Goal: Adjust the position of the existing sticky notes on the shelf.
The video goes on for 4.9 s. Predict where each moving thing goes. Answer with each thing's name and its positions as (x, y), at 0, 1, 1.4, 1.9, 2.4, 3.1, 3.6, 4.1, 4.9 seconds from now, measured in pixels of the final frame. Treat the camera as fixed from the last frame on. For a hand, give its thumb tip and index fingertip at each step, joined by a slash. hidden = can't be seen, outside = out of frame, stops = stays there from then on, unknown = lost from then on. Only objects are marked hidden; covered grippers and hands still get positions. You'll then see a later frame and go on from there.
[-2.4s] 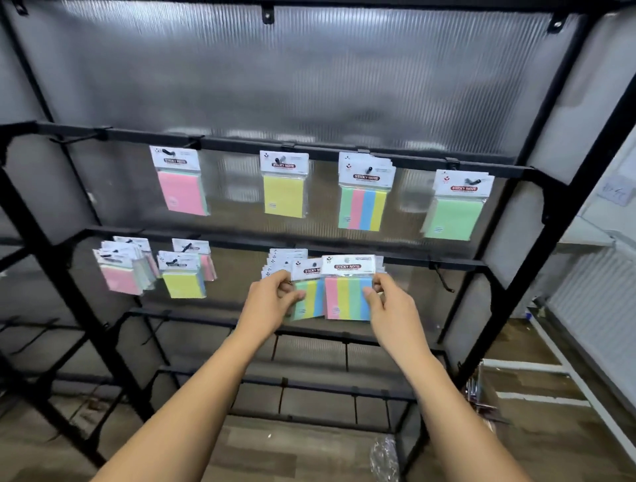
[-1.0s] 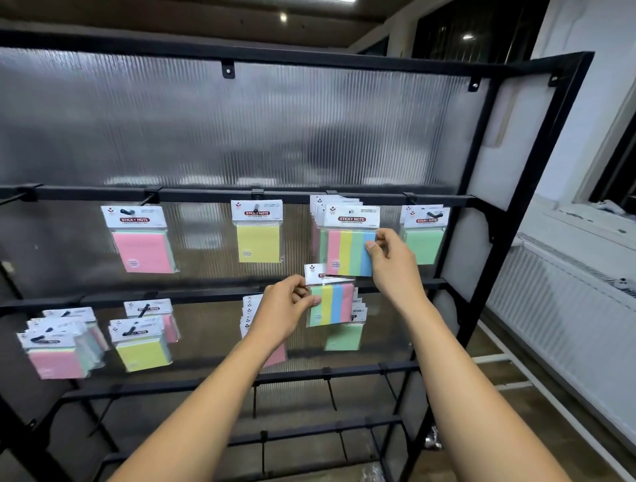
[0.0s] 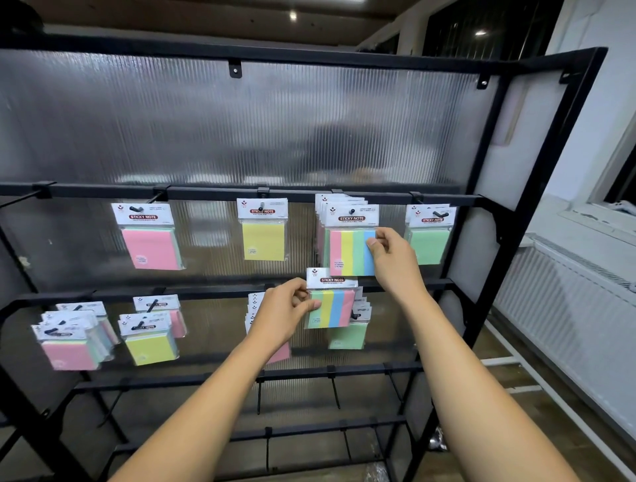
striped sticky note pack (pink, yellow, green, blue): (352, 241) (347, 223) hidden hidden hidden hidden hidden hidden hidden
striped sticky note pack (green, yellow, blue, pink): (331, 299) (350, 274) (352, 241) (349, 242) (348, 240) stops
left hand: (319, 300)/(310, 297) (336, 279)/(329, 275) (339, 243)/(328, 245) (336, 239)/(329, 246) (331, 226)/(322, 232) (328, 213)/(321, 228) (330, 265)/(319, 274) (323, 335)/(316, 337) (323, 333)/(317, 337)
right hand: (372, 238)/(369, 238) (360, 321)/(358, 327) (362, 321)/(358, 328) (360, 318)/(358, 327) (370, 242)/(374, 243) (367, 213)/(372, 228) (363, 267)/(367, 277) (371, 334)/(371, 340) (354, 332)/(369, 339)

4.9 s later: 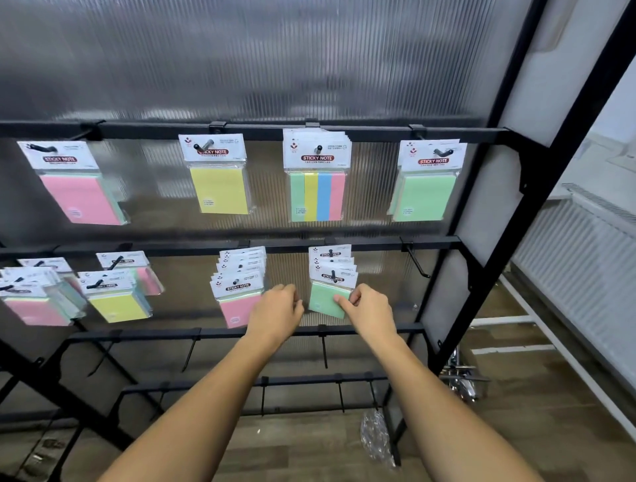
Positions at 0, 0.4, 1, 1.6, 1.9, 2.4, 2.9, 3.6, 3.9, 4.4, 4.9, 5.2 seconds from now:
green sticky note pack: (331, 294) (335, 304) (361, 322) (370, 333) (366, 337) (381, 307) (433, 224) (445, 189) (440, 194) (442, 194) (426, 190) (429, 187)
yellow sticky note pack: hidden hidden (333, 286) (335, 290) (329, 310) (337, 299) (376, 254) (385, 249) (382, 251) (383, 249) (379, 254) (357, 268)
left hand: (300, 296)/(294, 300) (299, 293)/(294, 296) (329, 295)/(313, 290) (334, 301)/(326, 312) (322, 311)/(314, 327) (331, 301)/(319, 316) (364, 258)/(361, 262) (368, 252)/(366, 253) (368, 253)/(365, 253) (369, 251)/(368, 251) (363, 255)/(360, 254) (341, 272)/(339, 269)
right hand: (336, 295)/(353, 304) (346, 303)/(353, 308) (375, 319)/(383, 327) (384, 330)/(391, 339) (383, 333)/(388, 341) (402, 302)/(405, 309) (460, 218)/(460, 221) (468, 187)/(467, 195) (465, 190)/(463, 199) (470, 189)/(465, 201) (453, 187)/(443, 194) (402, 262)/(393, 267)

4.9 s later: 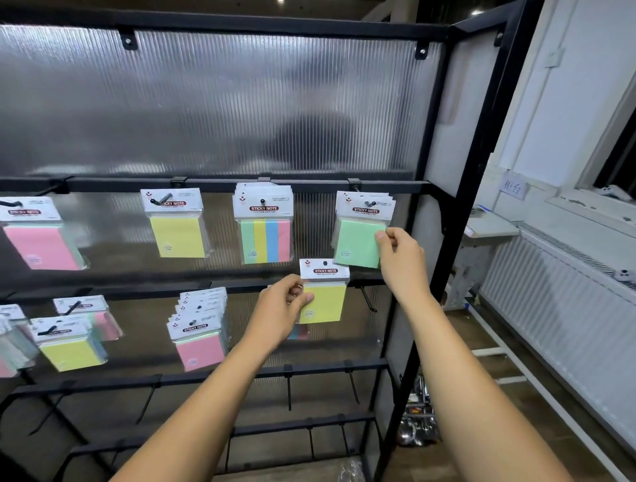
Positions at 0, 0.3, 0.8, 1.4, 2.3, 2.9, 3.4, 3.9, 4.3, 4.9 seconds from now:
yellow sticky note pack: (324, 291) (305, 305) (200, 297) (157, 238) (162, 236) (163, 234) (157, 235) (168, 236) (160, 236) (171, 237)
left hand: (309, 293)/(307, 292) (290, 309)/(288, 307) (185, 301)/(183, 300) (136, 243)/(135, 242) (137, 234)/(145, 232) (138, 224)/(146, 226) (134, 231)/(142, 228) (141, 226)/(150, 224) (135, 231)/(141, 233) (137, 228)/(147, 229)
right hand: (382, 232)/(377, 237) (346, 298)/(339, 303) (242, 310)/(238, 316) (206, 295)/(206, 301) (212, 293)/(213, 300) (218, 294)/(217, 301) (215, 295)/(215, 301) (214, 293)/(214, 300) (207, 290)/(210, 295) (197, 278)/(198, 285)

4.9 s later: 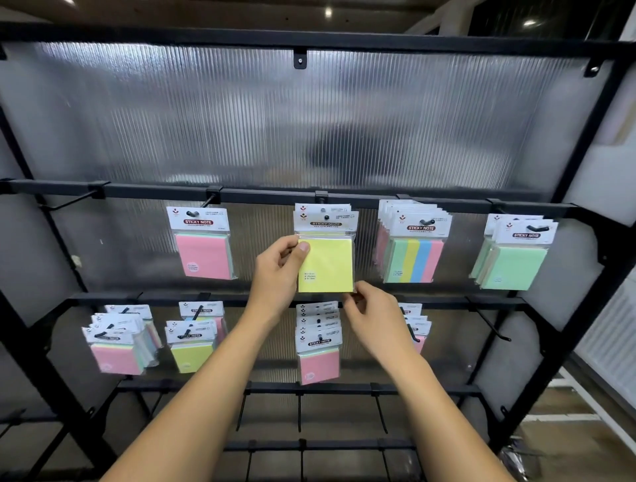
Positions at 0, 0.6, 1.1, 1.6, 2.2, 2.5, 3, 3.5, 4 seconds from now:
striped sticky note pack (yellow, green, blue, pink): (418, 336) (418, 336) (418, 336) (418, 336) (418, 336) (418, 336) (418, 336) (420, 348) (435, 360)
left hand: (305, 243)/(313, 244) (306, 246)/(313, 247) (303, 251)/(310, 251) (306, 244)/(310, 250) (281, 351)/(288, 347) (304, 370)/(304, 370) (365, 362)/(368, 360) (368, 359)/(369, 358) (377, 350)/(377, 348)
right hand: (346, 295)/(346, 302) (346, 298)/(349, 307) (342, 301)/(341, 308) (342, 304)/(340, 307) (342, 359)/(341, 365) (354, 368)/(354, 373) (409, 361)/(413, 362) (412, 350)/(423, 359) (434, 356)/(430, 356)

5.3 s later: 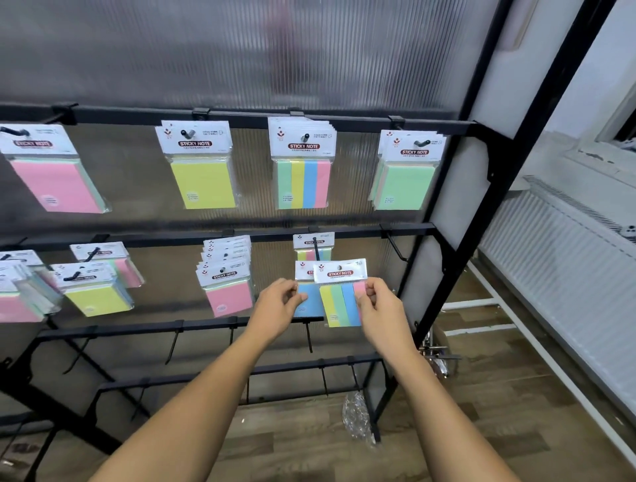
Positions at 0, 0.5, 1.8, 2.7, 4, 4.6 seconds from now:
striped sticky note pack (yellow, green, blue, pink): (342, 293) (312, 267) (311, 175) (319, 175) (308, 179) (308, 179)
blue sticky note pack: (308, 290) (282, 277) (272, 238) (271, 237) (256, 261) (138, 280)
left hand: (305, 292)/(301, 296) (277, 279)/(271, 284) (246, 242)/(248, 245) (247, 242)/(249, 246) (234, 269)/(235, 274) (95, 300)/(97, 305)
right hand: (361, 292)/(356, 286) (335, 264)/(327, 259) (330, 165)/(326, 165) (337, 164)/(332, 161) (303, 232)/(302, 237) (178, 290)/(185, 293)

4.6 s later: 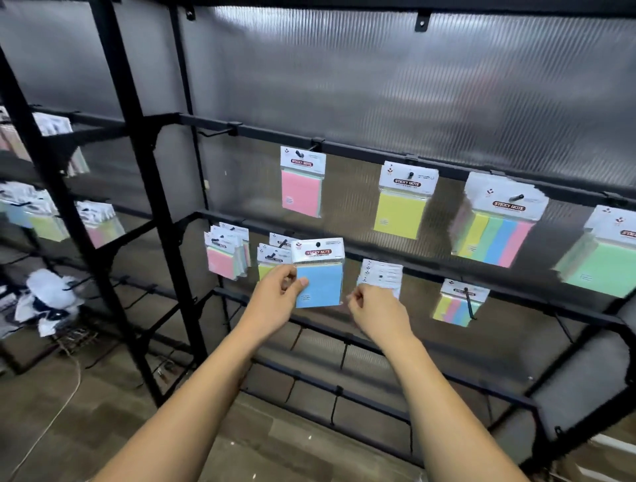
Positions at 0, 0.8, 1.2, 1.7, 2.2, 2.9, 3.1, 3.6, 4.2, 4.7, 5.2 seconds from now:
blue sticky note pack: (318, 273) (225, 185) (216, 165) (224, 170) (230, 164) stops
pink sticky note pack: (221, 256) (221, 256) (221, 256) (221, 256) (221, 256) (221, 256) (218, 256) (215, 256) (215, 259) (223, 264) (225, 272)
green sticky note pack: hidden hidden hidden hidden hidden hidden hidden hidden (206, 252) (217, 254) (224, 249)
left hand: (304, 278)/(303, 282) (192, 180)/(199, 185) (182, 159)/(191, 159) (191, 161)/(199, 165) (202, 161)/(207, 170) (191, 259)/(193, 258) (192, 263)/(195, 262) (193, 262)/(197, 262) (200, 257)/(201, 255) (216, 261)/(204, 258) (218, 263)/(210, 266)
right hand: (351, 292)/(352, 297) (251, 241)/(253, 249) (241, 229)/(241, 236) (240, 225)/(241, 232) (236, 235)/(239, 243) (222, 265)/(224, 265) (218, 262)/(232, 262) (227, 257)/(226, 263) (221, 257)/(225, 262) (230, 264)/(230, 268) (233, 273)/(231, 276)

